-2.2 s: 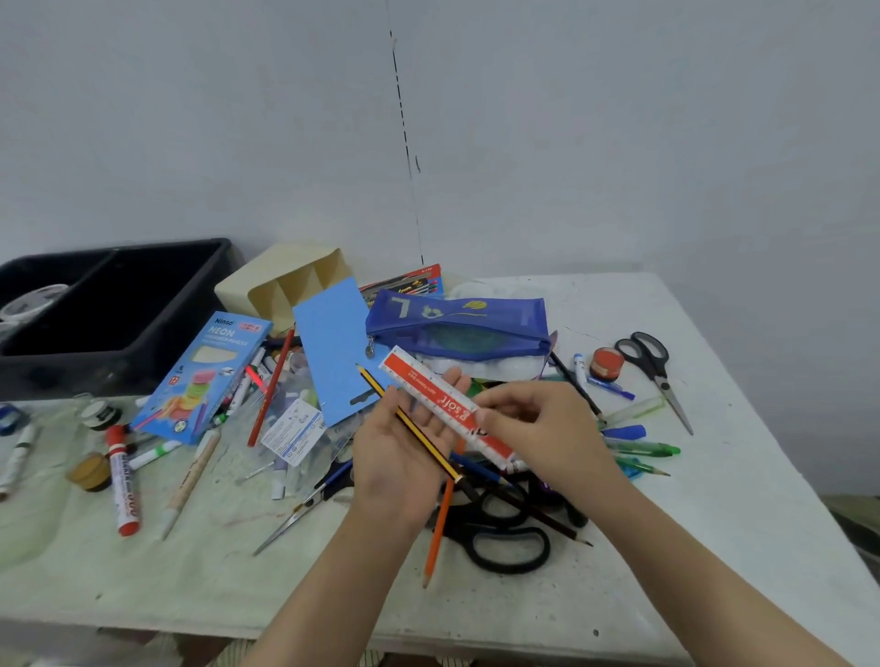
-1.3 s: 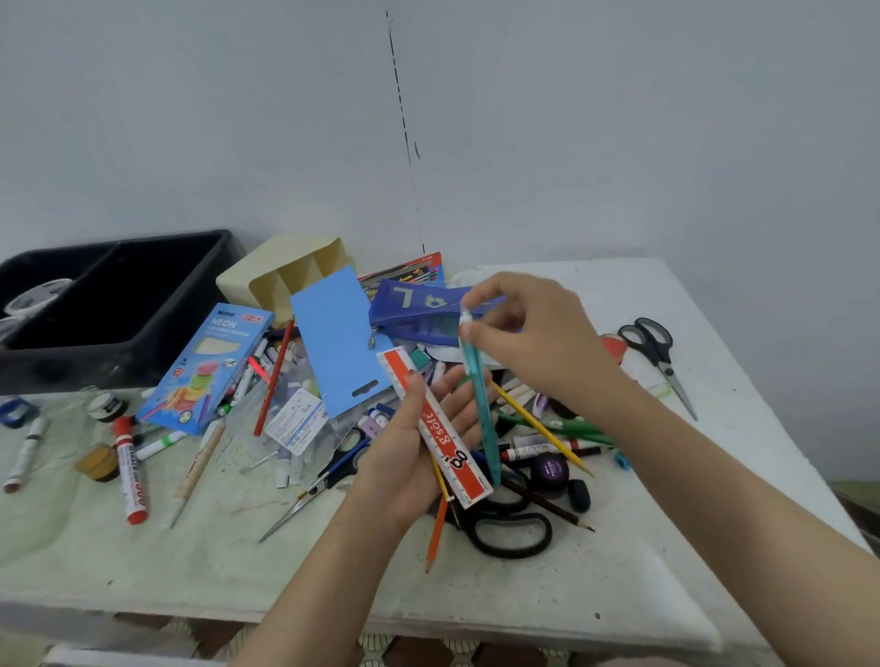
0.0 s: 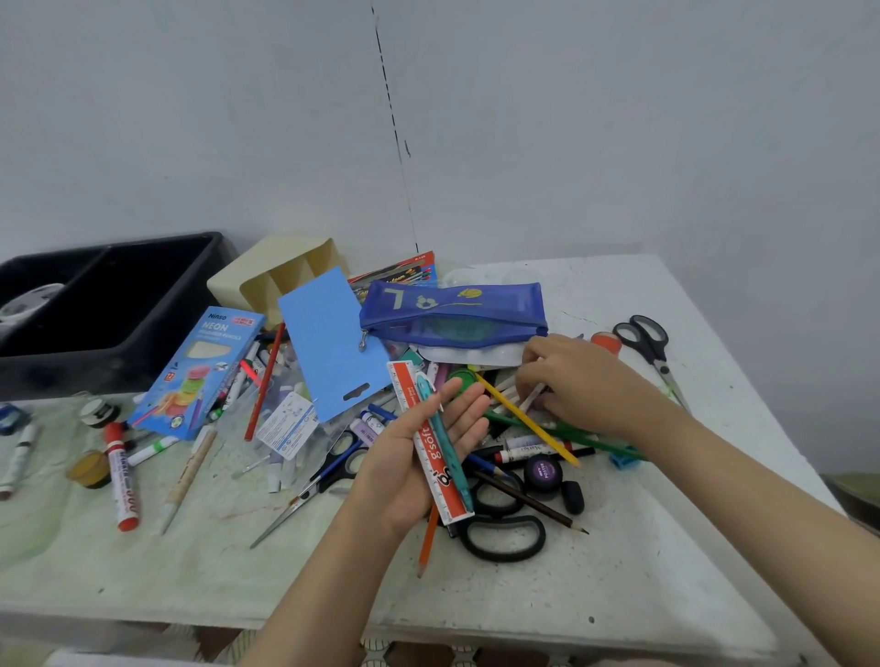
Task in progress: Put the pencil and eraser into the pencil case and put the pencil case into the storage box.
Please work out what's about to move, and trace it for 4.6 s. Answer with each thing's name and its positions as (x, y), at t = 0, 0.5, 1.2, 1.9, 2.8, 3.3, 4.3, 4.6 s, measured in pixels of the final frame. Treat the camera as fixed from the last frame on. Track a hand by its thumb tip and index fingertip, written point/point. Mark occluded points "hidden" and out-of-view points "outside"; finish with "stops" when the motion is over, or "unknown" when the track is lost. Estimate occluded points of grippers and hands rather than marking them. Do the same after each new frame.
red and white flat packet: (430, 441) (431, 437) (439, 437) (435, 420) (477, 396) (468, 327) (447, 306) hidden
teal mechanical pencil: (443, 437) (446, 430) (456, 440) (439, 405) (481, 382) (486, 306) (443, 314) hidden
purple mechanical pencil: (542, 385) (505, 329) (471, 437) (447, 395) (493, 378) (499, 308) hidden hidden
left hand: (445, 395)/(473, 385) (437, 385)/(471, 381) (486, 426)/(486, 386) (460, 379)/(482, 358) (387, 336)/(405, 328) (390, 309)/(406, 285) (384, 319)/(410, 322) (390, 329)/(411, 339)
right hand: (538, 388)/(516, 391) (504, 300)/(505, 272) (471, 379)/(484, 377) (457, 444)/(453, 410) (496, 421)/(479, 396) (470, 332)/(468, 315) (461, 324)/(456, 311) (605, 367)/(579, 359)

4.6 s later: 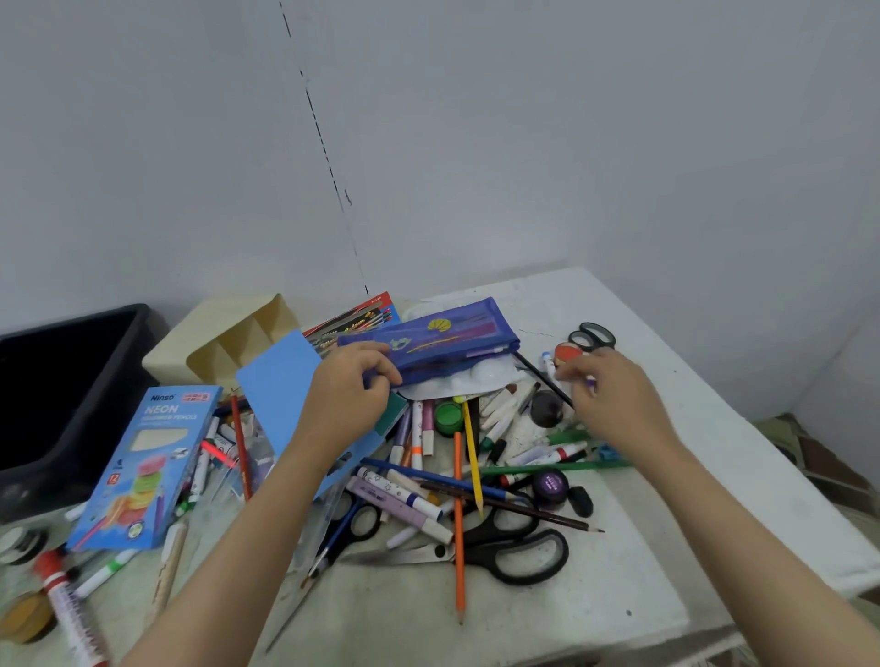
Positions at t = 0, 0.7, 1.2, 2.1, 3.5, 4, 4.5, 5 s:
pale green mechanical pencil: (596, 399) (585, 386) (482, 389) (516, 410) (491, 433) (503, 432) (496, 429) (530, 416)
green mechanical pencil: (571, 436) (571, 436) (591, 434) (527, 427) (503, 438) (517, 441) (508, 435) (531, 453)
small blue sharpener: (613, 450) (613, 450) (613, 450) (613, 450) (511, 417) (526, 423) (556, 424) hidden
small black eraser: (580, 501) (580, 501) (580, 501) (580, 501) hidden (552, 416) (580, 426) hidden
left hand: (373, 377)/(401, 383) (564, 427)/(554, 370) (493, 384)/(523, 386) (549, 406)/(565, 395) (511, 415)/(533, 397) (525, 414)/(544, 407) (517, 411)/(531, 391) (551, 427)/(564, 403)
right hand: (580, 375)/(555, 372) (585, 379)/(591, 368) (628, 415)/(611, 406) (587, 396)/(582, 394) (587, 444)/(575, 429) (537, 432)/(523, 407) (560, 412)/(546, 404) (547, 392)/(536, 405)

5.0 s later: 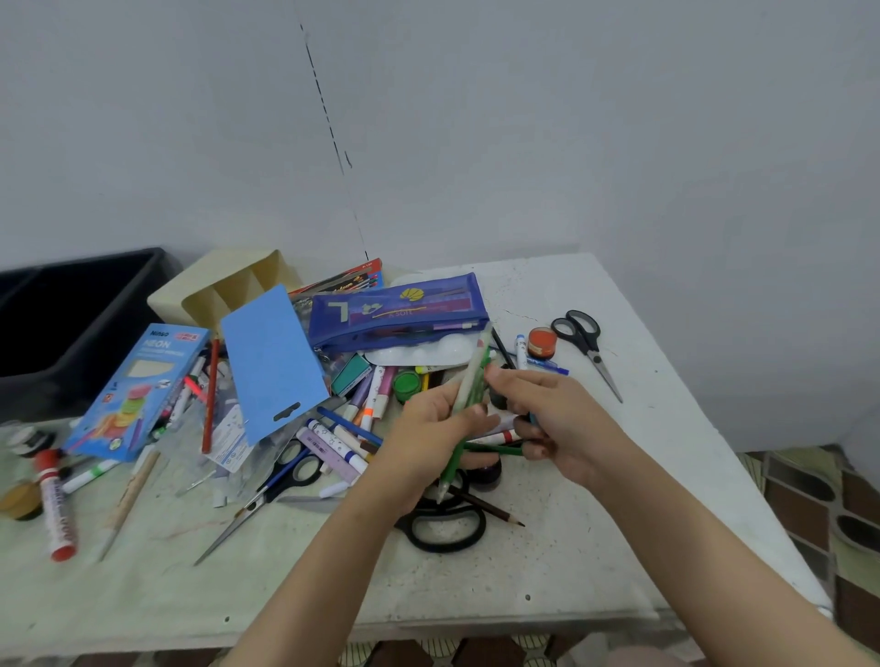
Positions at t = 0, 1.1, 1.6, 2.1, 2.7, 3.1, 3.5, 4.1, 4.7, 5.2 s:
pale green mechanical pencil: (465, 392) (456, 384) (407, 372) (382, 307) (372, 309) hidden hidden hidden hidden hidden
green mechanical pencil: (463, 429) (466, 401) (415, 395) (396, 325) (390, 334) (378, 308) hidden hidden hidden hidden
blue mesh pencil case: (397, 312) (394, 309) (391, 307) (389, 298) (384, 299) (379, 302) (371, 295) stops
left hand: (485, 406)/(502, 384) (364, 352)/(381, 340) (323, 317)/(344, 312) (330, 307)/(346, 287) (323, 304)/(341, 272) (323, 300)/(341, 270) (322, 297)/(341, 267) (330, 315)/(339, 267) (317, 310)/(306, 284) (306, 300)/(313, 290)
right hand: (482, 369)/(474, 382) (472, 339)/(472, 358) (414, 337)/(420, 314) (410, 294)/(419, 298) (418, 289)/(419, 295) (420, 277)/(424, 296) (389, 290)/(408, 283) (373, 296)/(369, 282) (327, 299)/(321, 297) (341, 285)/(341, 295)

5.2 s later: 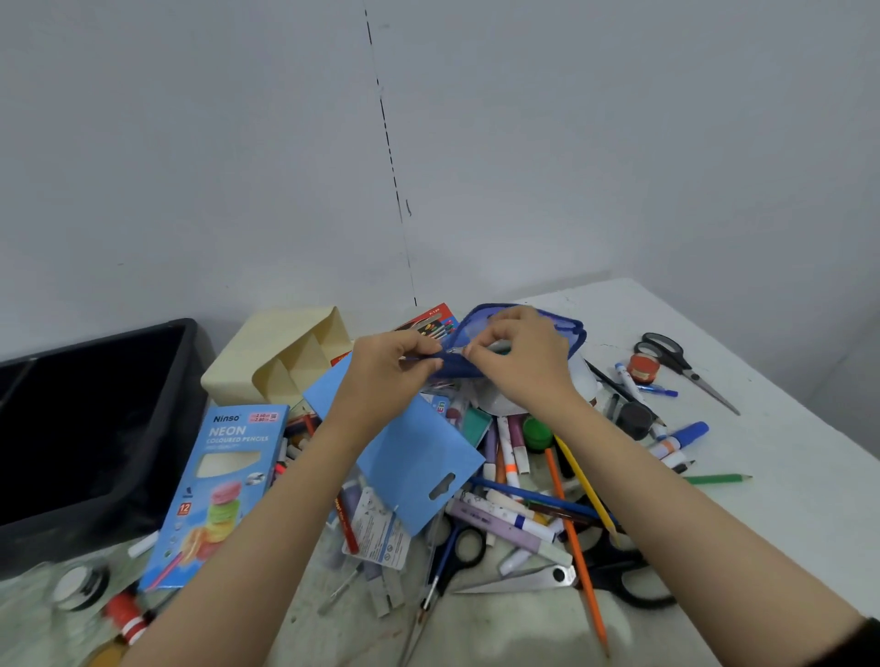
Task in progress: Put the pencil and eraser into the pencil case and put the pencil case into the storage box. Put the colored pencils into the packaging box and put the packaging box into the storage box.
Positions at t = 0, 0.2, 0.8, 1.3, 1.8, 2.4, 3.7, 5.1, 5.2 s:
blue mesh pencil case: (506, 341) (480, 346) (459, 338) (443, 312) (307, 347) (109, 394) (153, 412) stops
light blue packaging box: (396, 444) (396, 444) (396, 444) (396, 444) (396, 444) (396, 444) (396, 444) (475, 503) (468, 512)
left hand: (431, 360)/(437, 348) (407, 347)/(416, 339) (387, 314)/(394, 306) (379, 332)/(358, 289) (289, 388)/(277, 352) (10, 486)/(12, 446) outside/(6, 476) (366, 629)/(351, 484) (374, 660)/(359, 506)
right hand: (470, 338)/(471, 349) (528, 326)/(531, 334) (490, 345)/(490, 293) (488, 315)/(468, 265) (327, 349)/(309, 313) (83, 380)/(95, 346) (135, 413)/(140, 387) unknown

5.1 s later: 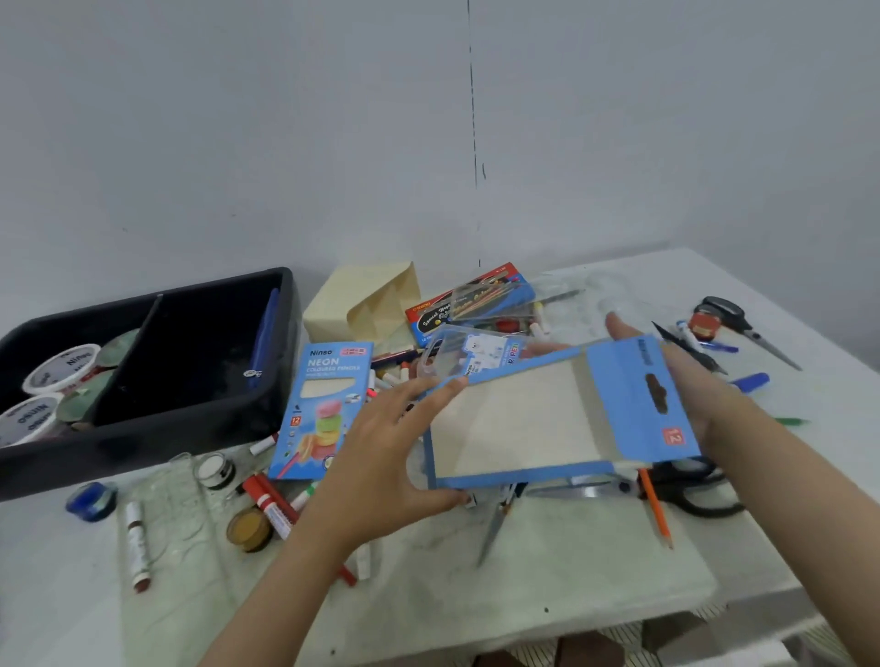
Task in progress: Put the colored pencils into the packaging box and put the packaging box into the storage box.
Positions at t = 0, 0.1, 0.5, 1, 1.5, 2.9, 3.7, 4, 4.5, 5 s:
light blue packaging box: (557, 413) (551, 419) (640, 512) (613, 559) (542, 583) (552, 572) stops
yellow colored pencil: (644, 405) (644, 405) (644, 405) (644, 405) (644, 405) (586, 427) (515, 395) (565, 452) (531, 451) (550, 455)
blue colored pencil: (597, 422) (597, 422) (597, 422) (597, 422) (597, 422) (597, 422) (676, 386) (615, 416) (549, 442) (571, 446)
dark brown colored pencil: (700, 460) (700, 460) (700, 460) (700, 460) (700, 460) (700, 460) (700, 460) (700, 460) (684, 441) (617, 490)
left hand: (473, 493)/(463, 378) (481, 515)/(469, 396) (593, 622)/(559, 481) outside/(528, 534) outside/(470, 544) (648, 422)/(670, 419) (553, 376)/(586, 369) (622, 416)/(660, 426) (571, 411)/(617, 419) (588, 414)/(640, 427)

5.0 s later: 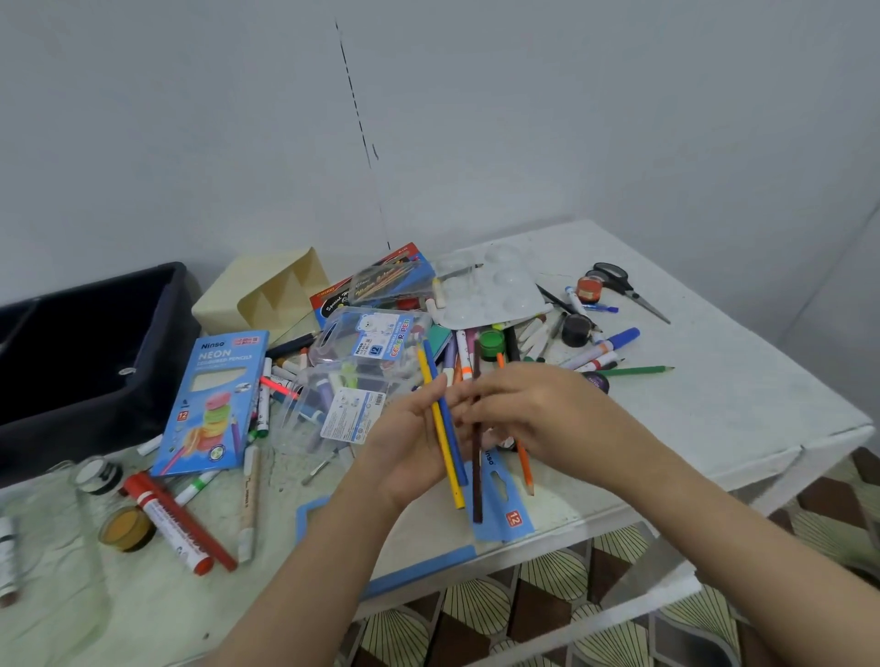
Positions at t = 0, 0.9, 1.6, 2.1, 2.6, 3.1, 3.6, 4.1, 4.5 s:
yellow colored pencil: (440, 425) (402, 416) (437, 442) (440, 444) (426, 467) (396, 473) (389, 495) (388, 525) (389, 535)
blue colored pencil: (445, 413) (406, 413) (448, 431) (450, 436) (434, 472) (402, 485) (394, 502) (374, 542) (378, 551)
dark brown colored pencil: (477, 447) (424, 432) (451, 466) (455, 454) (441, 478) (401, 501) (396, 513) (382, 552) (394, 548)
orange colored pencil: (517, 426) (534, 363) (464, 445) (466, 437) (451, 474) (402, 474) (407, 512) (405, 557) (416, 549)
left hand: (448, 379)/(498, 386) (424, 383)/(451, 368) (479, 409)/(520, 400) (477, 415)/(524, 412) (479, 435)/(526, 438) (381, 453)/(401, 427) (342, 592)/(314, 495) (346, 608)/(345, 518) (348, 609)/(345, 530)
right hand: (492, 428)/(464, 420) (564, 304)/(567, 314) (465, 363)/(457, 324) (469, 351)/(460, 320) (455, 367)/(436, 348) (443, 391)/(435, 384) (448, 446)/(440, 437) (423, 497)/(419, 486) (441, 453)/(449, 460)

